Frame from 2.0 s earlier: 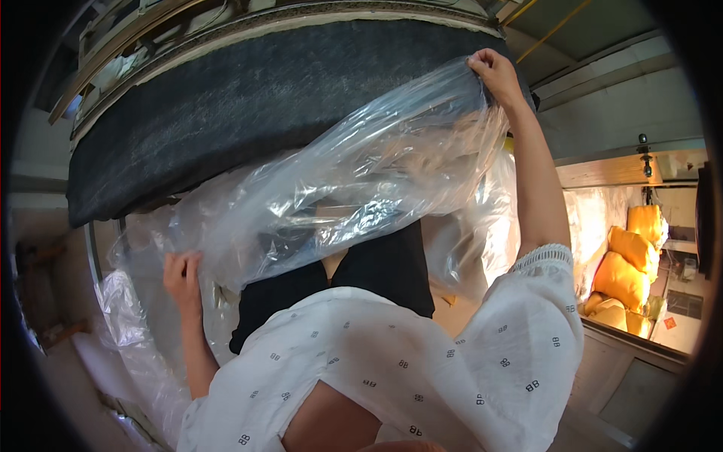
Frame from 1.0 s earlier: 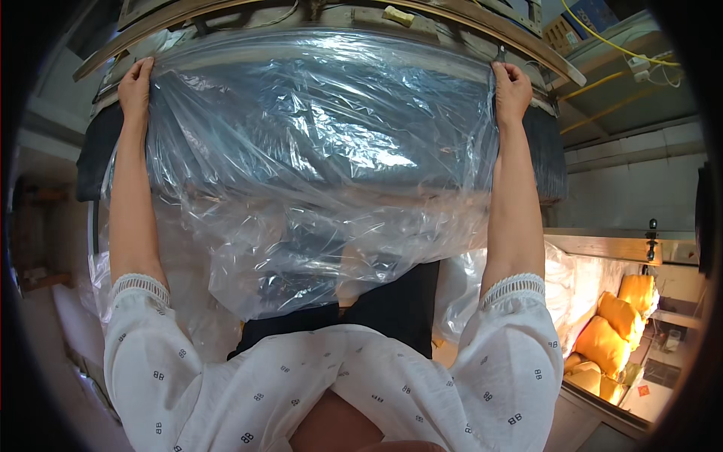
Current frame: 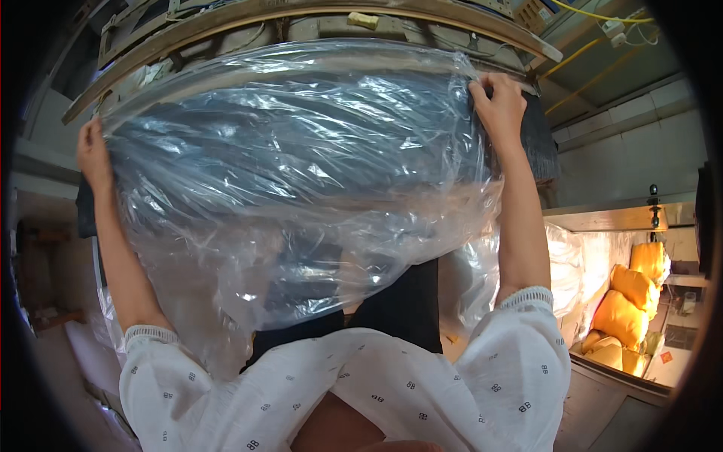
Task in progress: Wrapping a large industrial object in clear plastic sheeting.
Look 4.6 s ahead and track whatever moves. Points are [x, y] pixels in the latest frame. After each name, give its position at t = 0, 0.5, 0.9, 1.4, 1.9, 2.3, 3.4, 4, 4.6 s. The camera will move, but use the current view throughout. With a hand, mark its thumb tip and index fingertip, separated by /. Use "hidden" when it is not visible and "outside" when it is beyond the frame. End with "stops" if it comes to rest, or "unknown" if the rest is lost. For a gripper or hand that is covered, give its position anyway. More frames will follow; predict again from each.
large clear plastic cover: [299, 181] [326, 241] [319, 283] [350, 325] [353, 145] [392, 207] [274, 220] [338, 236] [310, 226]
left hand: [100, 119]/[103, 121] [306, 131]/[309, 94] [447, 242]/[469, 229] [90, 405]/[65, 385] [159, 172]/[160, 157] [71, 210]/[71, 208] [99, 135]/[100, 133] [114, 123]/[116, 122] [104, 127]/[103, 127]
right hand: [475, 84]/[484, 83] [483, 200]/[466, 188] [465, 257]/[451, 232] [501, 192]/[494, 194] unknown

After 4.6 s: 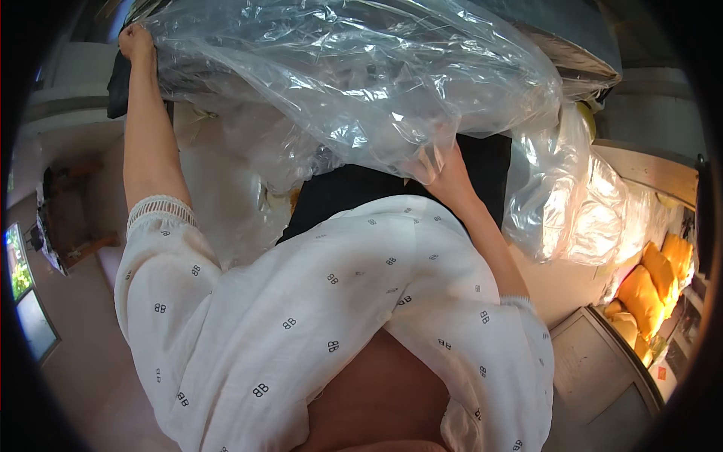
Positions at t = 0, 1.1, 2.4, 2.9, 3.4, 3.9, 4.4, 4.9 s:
large clear plastic cover: [367, 79] [418, 71] [383, 55] [333, 43] [346, 38] [360, 23] [362, 17] [409, 41]
left hand: [137, 25]/[134, 28] [134, 28]/[131, 32] [86, 145]/[87, 139] [134, 30]/[135, 30] [139, 12]/[140, 14] [120, 38]/[124, 37] [92, 77]/[95, 79] outside
right hand: [416, 168]/[424, 133] [580, 119]/[604, 120] [584, 1]/outside outside outside outside outside/[586, 7] [555, 25]/[562, 7]

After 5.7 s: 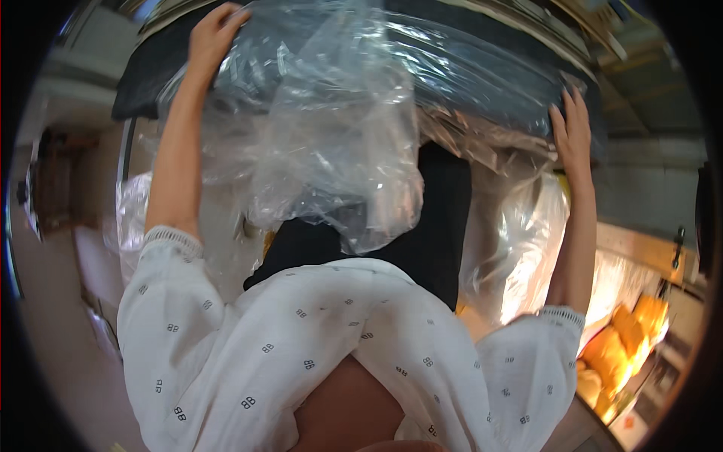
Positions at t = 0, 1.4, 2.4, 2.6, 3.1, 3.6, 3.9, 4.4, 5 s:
large clear plastic cover: [350, 113] [400, 100] [412, 89] [377, 84] [362, 76] [365, 74] [371, 68] [412, 94] [418, 106]
left hand: [248, 17]/[242, 16] [246, 23]/[238, 23] [142, 66]/[150, 60] [182, 19]/[183, 20] outside [192, 2]/[189, 10] [190, 3]/[191, 5] [195, 32]/[193, 33] outside
right hand: [555, 109]/[565, 89] [536, 116]/[554, 108] [590, 65]/[586, 63] [578, 52]/[579, 54] [561, 43]/[564, 48] [579, 49]/[579, 58] [554, 47]/[561, 63] [582, 116]/[584, 103] [650, 219]/[646, 202]

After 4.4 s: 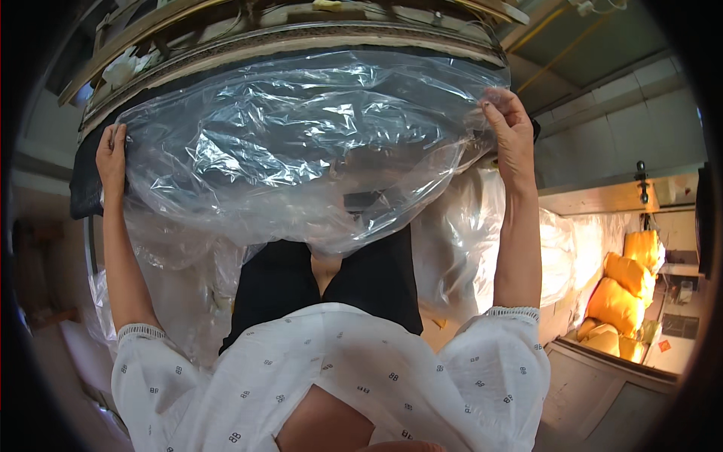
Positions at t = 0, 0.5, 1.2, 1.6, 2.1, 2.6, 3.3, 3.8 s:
large clear plastic cover: [311, 147] [333, 149] [167, 252] [196, 226] [269, 206] [286, 208] [277, 215] [288, 205]
left hand: [122, 127]/[122, 127] [364, 24]/[367, 18] [104, 237]/[91, 238] [173, 238]/[173, 230] [320, 247]/[317, 234] [344, 266]/[339, 251] [310, 266]/[308, 265] [185, 229]/[184, 219]
right hand: [488, 106]/[489, 91] [597, 175]/[588, 161] [465, 131]/[445, 121] [338, 207]/[314, 169] [340, 244]/[333, 203] [329, 251]/[339, 208] [318, 269]/[315, 227] [386, 223]/[388, 209]

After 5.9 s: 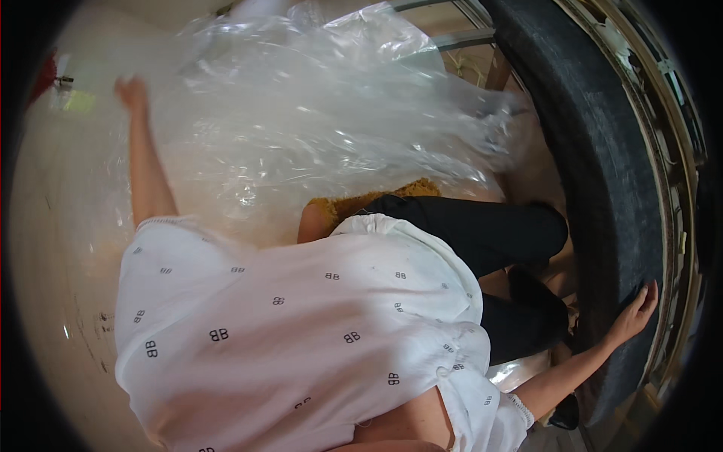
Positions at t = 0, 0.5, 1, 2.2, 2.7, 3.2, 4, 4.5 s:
large clear plastic cover: [311, 124] [368, 138] hidden hidden hidden hidden hidden hidden
clear plastic sheet: [514, 371] [514, 371] [473, 402] [498, 420] outside [553, 291] [586, 263] [577, 239]
left hand: [142, 87]/[138, 84] [436, 160]/[440, 150] [415, 136]/[411, 136] [558, 388]/[575, 391] [576, 366]/[573, 362] outside [589, 94]/[585, 70] [586, 74]/[585, 49]
right hand: [647, 290]/[654, 280] [580, 411]/[586, 408] [480, 429]/[479, 427] [513, 418]/[518, 413] unknown

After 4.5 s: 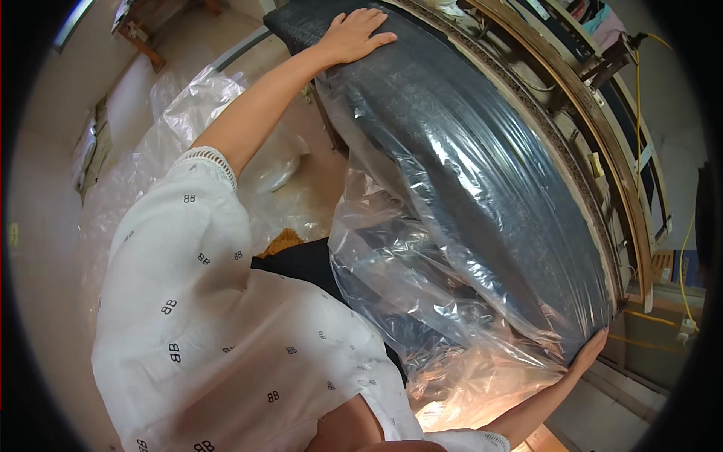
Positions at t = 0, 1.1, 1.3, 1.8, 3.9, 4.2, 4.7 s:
clear plastic sheet: [452, 220] [449, 203] stops
clear plastic sheet: [215, 119] [201, 149] [188, 148] [154, 178] [460, 374] [462, 306] [464, 264]
left hand: [391, 41]/[385, 14] [214, 125]/[217, 128] [204, 132]/[209, 131] [252, 309]/[268, 296] [427, 164]/[440, 166] [356, 22]/[368, 24] [405, 135]/[424, 102]
right hand: [602, 332]/[606, 328] [586, 249]/[597, 235] [607, 213]/[613, 195] [251, 136]/[253, 134] [576, 381]/[577, 372] [597, 391]/[595, 386] [586, 359]/[582, 368]

